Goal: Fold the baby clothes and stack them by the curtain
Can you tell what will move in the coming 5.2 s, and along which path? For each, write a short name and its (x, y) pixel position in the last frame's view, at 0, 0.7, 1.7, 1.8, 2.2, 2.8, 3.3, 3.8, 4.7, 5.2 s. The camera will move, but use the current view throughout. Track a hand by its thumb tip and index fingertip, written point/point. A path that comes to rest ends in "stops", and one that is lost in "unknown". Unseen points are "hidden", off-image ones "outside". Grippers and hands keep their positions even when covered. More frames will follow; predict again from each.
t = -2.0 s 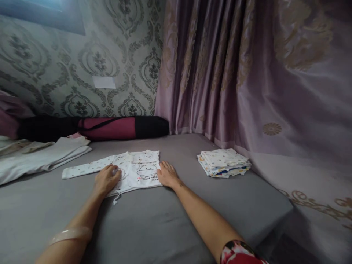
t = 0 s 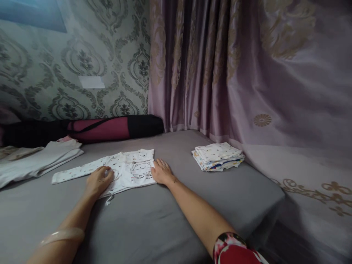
left hand: (112, 171)/(111, 170) (112, 171)/(112, 170) (111, 171)/(111, 170) (111, 171)/(111, 170) (112, 171)/(111, 170) (110, 171)/(111, 169) (110, 172)/(111, 169) (102, 169)/(102, 165) (98, 176)/(99, 174) (100, 172)/(99, 173)

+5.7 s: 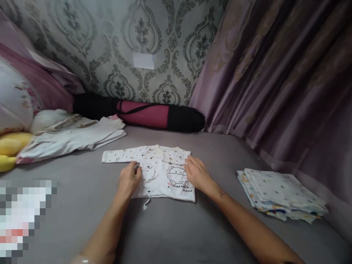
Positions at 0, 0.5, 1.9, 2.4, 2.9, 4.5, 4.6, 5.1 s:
left hand: (140, 168)/(139, 165) (141, 170)/(139, 165) (141, 174)/(138, 170) (110, 155)/(103, 158) (115, 147)/(113, 147) (148, 158)/(150, 147) (148, 158)/(150, 147) (149, 157)/(150, 151)
right hand: (185, 166)/(183, 162) (176, 160)/(180, 152) (157, 159)/(160, 150) (138, 156)/(143, 147) (138, 156)/(137, 149) (176, 155)/(177, 147) (177, 155)/(178, 148) (166, 155)/(167, 147)

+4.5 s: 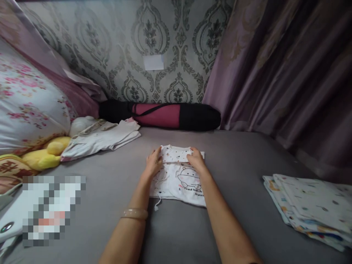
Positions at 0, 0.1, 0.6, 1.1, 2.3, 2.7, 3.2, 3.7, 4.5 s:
left hand: (160, 158)/(162, 147) (160, 158)/(162, 148) (161, 158)/(162, 151) (159, 161)/(159, 156) (163, 161)/(168, 156) (165, 160)/(170, 156) (166, 156)/(168, 152) (158, 150)/(159, 145) (155, 184)/(152, 173)
right hand: (188, 156)/(189, 148) (189, 156)/(190, 148) (177, 156)/(178, 148) (172, 158)/(176, 150) (168, 156)/(170, 148) (182, 157)/(184, 150) (181, 177)/(182, 165) (169, 195)/(169, 178) (202, 208)/(197, 200)

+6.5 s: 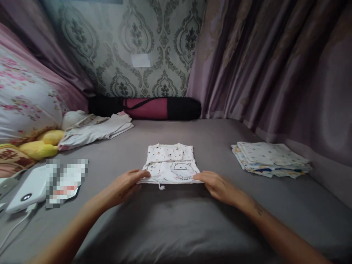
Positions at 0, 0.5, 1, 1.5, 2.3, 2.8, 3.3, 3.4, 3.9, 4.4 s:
white patterned baby shirt: (171, 164) (172, 154) stops
left hand: (140, 183)/(150, 176) (148, 152)/(153, 151) (151, 148)/(151, 149) (150, 146)/(149, 149) (149, 145)/(148, 149) (166, 152)/(167, 151) (169, 154)/(167, 148) (168, 153)/(166, 148) (164, 154)/(164, 149) (156, 151)/(158, 146)
right hand: (206, 182)/(193, 180) (196, 151)/(190, 148) (193, 147)/(190, 147) (191, 145)/(192, 147) (191, 144)/(193, 147) (175, 152)/(172, 147) (171, 155)/(168, 148) (171, 155)/(168, 148) (167, 156)/(165, 149) (162, 158)/(160, 151)

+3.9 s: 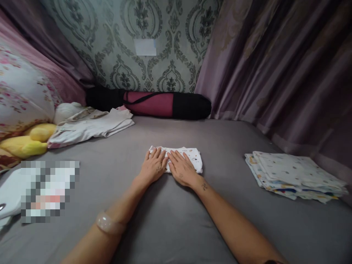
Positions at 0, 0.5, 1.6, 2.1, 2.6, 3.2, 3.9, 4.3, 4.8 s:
left hand: (166, 160)/(166, 152) (157, 156)/(159, 150) (169, 160)/(169, 154) (166, 158)/(165, 153) (156, 152)/(158, 148) (150, 152)/(153, 148) (144, 146)/(146, 145) stops
right hand: (170, 164)/(168, 154) (164, 166)/(162, 156) (174, 160)/(176, 151) (185, 155)/(189, 147) (183, 153)/(187, 146) (167, 156)/(168, 149) (150, 156)/(154, 147) (147, 156)/(152, 147) (141, 161)/(145, 148)

